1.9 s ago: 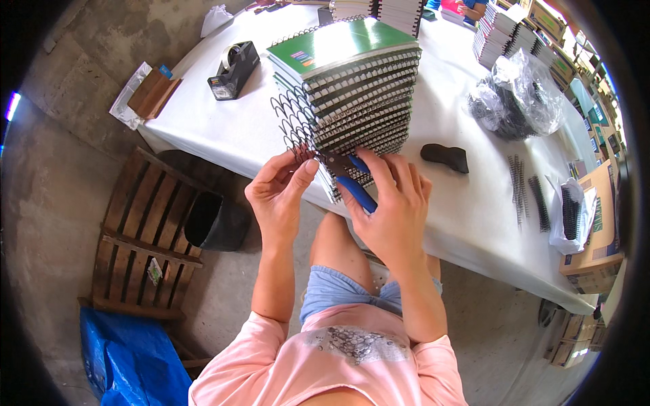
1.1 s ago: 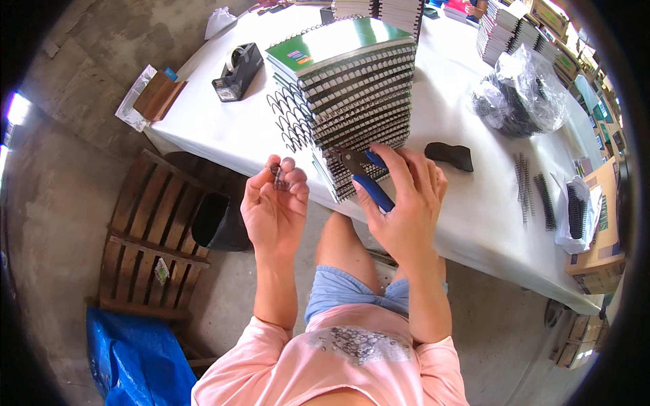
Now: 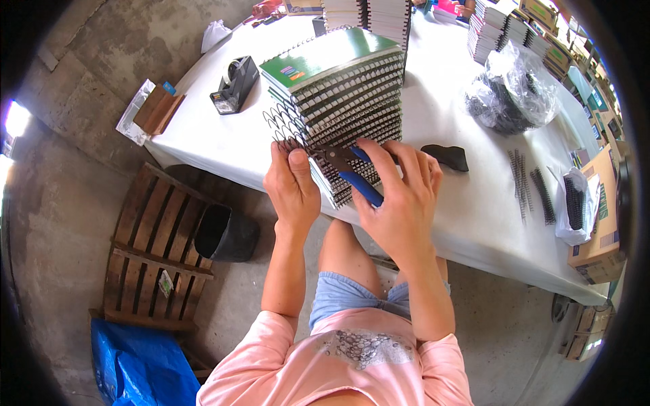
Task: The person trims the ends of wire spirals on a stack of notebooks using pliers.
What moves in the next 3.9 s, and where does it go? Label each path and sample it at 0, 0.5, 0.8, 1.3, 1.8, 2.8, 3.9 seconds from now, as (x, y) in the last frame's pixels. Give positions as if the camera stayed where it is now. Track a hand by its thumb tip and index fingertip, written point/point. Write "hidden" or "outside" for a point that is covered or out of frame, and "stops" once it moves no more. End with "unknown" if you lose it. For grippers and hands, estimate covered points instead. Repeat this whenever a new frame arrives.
blue-handled cutting pliers: (352, 167) (346, 169) (347, 170) (362, 163) (343, 162) (350, 156) (348, 144)
bunch of black spiral wire offcuts: (288, 147) (290, 150) (290, 150) (277, 178) (283, 147) (270, 177) (273, 148)
left hand: (298, 150)/(295, 148) (298, 150)/(298, 153) (296, 152)/(297, 149) (254, 153)/(275, 145) (296, 132)/(290, 140) (271, 160)/(263, 150) (304, 126)/(289, 134)
right hand: (362, 187)/(365, 147) (356, 188)/(360, 145) (350, 190)/(352, 153) (365, 184)/(373, 138) (354, 181)/(355, 143) (359, 182)/(357, 141) (358, 168)/(361, 122)

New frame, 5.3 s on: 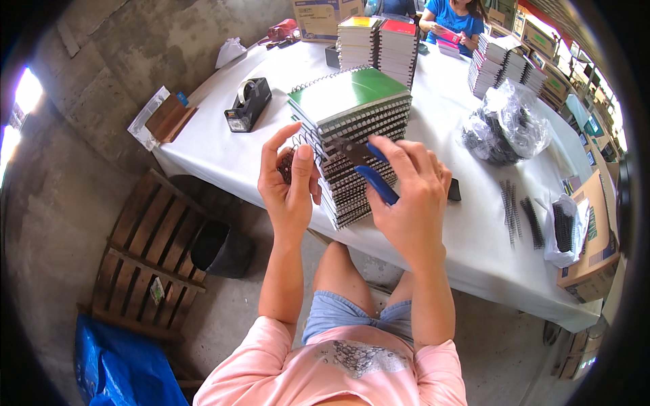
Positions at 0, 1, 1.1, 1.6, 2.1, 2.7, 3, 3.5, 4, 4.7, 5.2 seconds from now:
blue-handled cutting pliers: (368, 164) (436, 125) (476, 145) (499, 254) (500, 242) (374, 163) (365, 162) (351, 178) (358, 174) (361, 177) (353, 189)
bunch of black spiral wire offcuts: (287, 164) (294, 180) (367, 212) hidden hidden hidden hidden hidden hidden hidden hidden
left hand: (302, 145)/(305, 130) (281, 172)/(300, 155) (356, 198)/(378, 193) (531, 90)/(526, 88) (541, 204)/(552, 198) (293, 104)/(323, 96) (303, 110)/(323, 99) (308, 115)/(323, 102) stops
right hand: (376, 183)/(375, 141) (432, 149)/(439, 107) (460, 156)/(471, 121) (491, 253)/(501, 243) (490, 251)/(502, 231) (364, 189)/(359, 159) (355, 182)/(347, 154) (366, 186)/(349, 162) (352, 191)/(348, 159) (357, 197)/(353, 167) (357, 201)/(352, 169)

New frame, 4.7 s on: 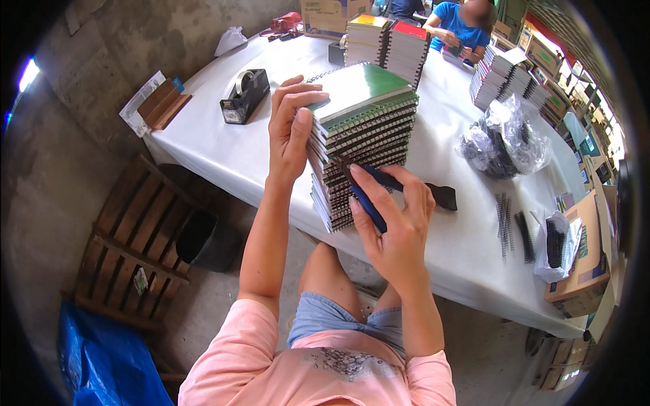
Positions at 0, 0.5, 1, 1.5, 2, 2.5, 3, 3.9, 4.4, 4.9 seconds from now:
blue-handled cutting pliers: (364, 184) (355, 195) (354, 197) (352, 200) (356, 204) (355, 210) (347, 210) (340, 224) (349, 216) (351, 218)
left hand: (307, 110)/(324, 98) (310, 114)/(328, 101) (307, 110)/(325, 97) (303, 109)/(323, 97) (302, 110)/(322, 95) (299, 109)/(322, 95) (299, 109)/(323, 94) (300, 111)/(324, 96) (294, 107)/(318, 91) (290, 106)/(314, 88)
right hand: (358, 204)/(357, 173) (358, 208)/(355, 174) (350, 213)/(351, 182) (344, 215)/(350, 184) (347, 219)/(352, 189) (348, 223)/(354, 193) (338, 224)/(342, 192) (336, 234)/(343, 203) (342, 229)/(345, 201) (342, 230)/(348, 202)

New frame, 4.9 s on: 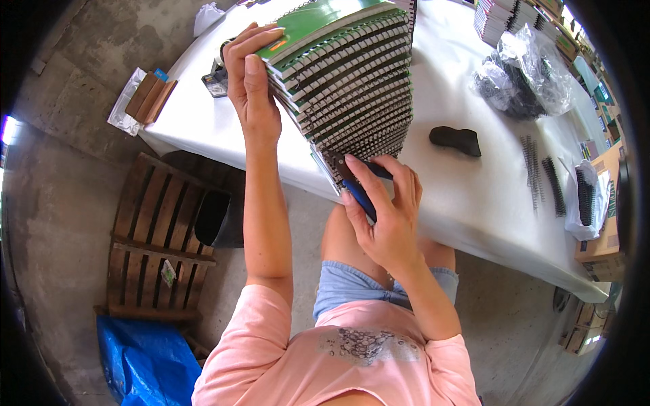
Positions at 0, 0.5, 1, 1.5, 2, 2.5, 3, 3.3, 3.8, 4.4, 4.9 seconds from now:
blue-handled cutting pliers: (356, 179) (358, 188) (354, 188) (362, 182) (352, 187) (359, 186) (362, 189) (356, 193) (362, 195) (350, 196) (354, 197)
left hand: (250, 60)/(279, 33) (245, 59)/(277, 33) (251, 55)/(276, 25) (242, 59)/(269, 29) (240, 58)/(266, 26) (239, 56)/(263, 28) (233, 59)/(259, 28) (228, 59)/(254, 28) (228, 57)/(252, 28) (227, 60)/(248, 28) (224, 61)/(245, 27)
right hand: (348, 194)/(350, 160) (349, 201)/(350, 168) (349, 195)/(347, 165) (354, 195)/(358, 163) (346, 196)/(346, 167) (354, 197)/(354, 170) (352, 198)/(356, 170) (350, 199)/(350, 172) (354, 202)/(356, 174) (350, 207)/(342, 187) (352, 207)/(352, 179)

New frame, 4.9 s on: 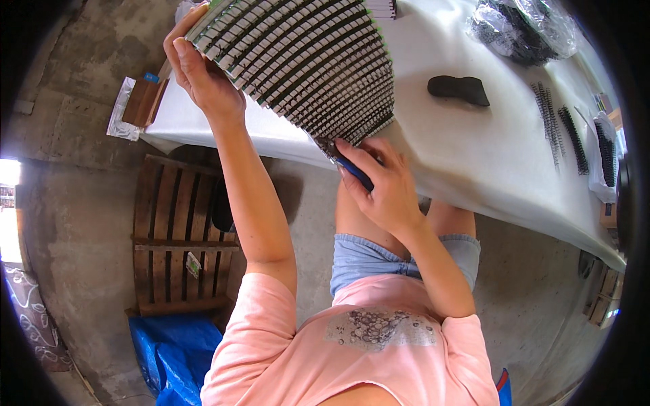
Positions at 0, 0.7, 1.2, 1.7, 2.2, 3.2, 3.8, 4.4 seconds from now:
blue-handled cutting pliers: (347, 163) (350, 164) (355, 165) (357, 168) (355, 168) (362, 156) (362, 162) (359, 166)
left hand: (169, 54)/(190, 15) (184, 49)/(195, 15) (169, 54)/(188, 16) (146, 61)/(187, 15) (154, 57)/(188, 15) (171, 49)/(194, 9) (166, 51)/(186, 17) (170, 46)/(193, 36)
right hand: (347, 174)/(342, 144) (344, 175)/(341, 147) (349, 176)/(346, 149) (353, 180)/(351, 153) (350, 178)/(343, 154) (359, 171)/(352, 154) (358, 176)/(353, 150) (355, 180)/(349, 154)

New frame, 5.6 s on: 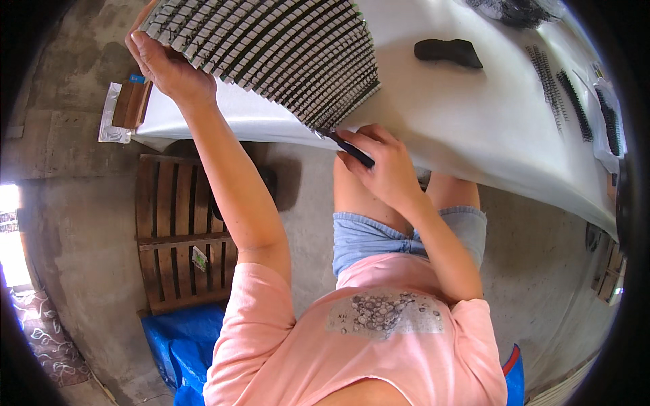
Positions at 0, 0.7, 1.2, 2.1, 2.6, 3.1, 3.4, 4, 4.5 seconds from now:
left hand: (142, 43)/(150, 24) (134, 43)/(152, 30) (134, 41)/(151, 27) (127, 57)/(150, 24) (148, 48)/(153, 26) (120, 57)/(141, 24) (124, 53)/(144, 20) (120, 52)/(144, 18) (132, 46)/(153, 26)
right hand: (343, 158)/(340, 134) (338, 170)/(332, 147) (353, 159)/(345, 132) (356, 151)/(343, 129) (357, 153)/(342, 132) (356, 154)/(340, 132) (346, 159)/(343, 140) (351, 158)/(348, 133) (342, 153)/(338, 154)

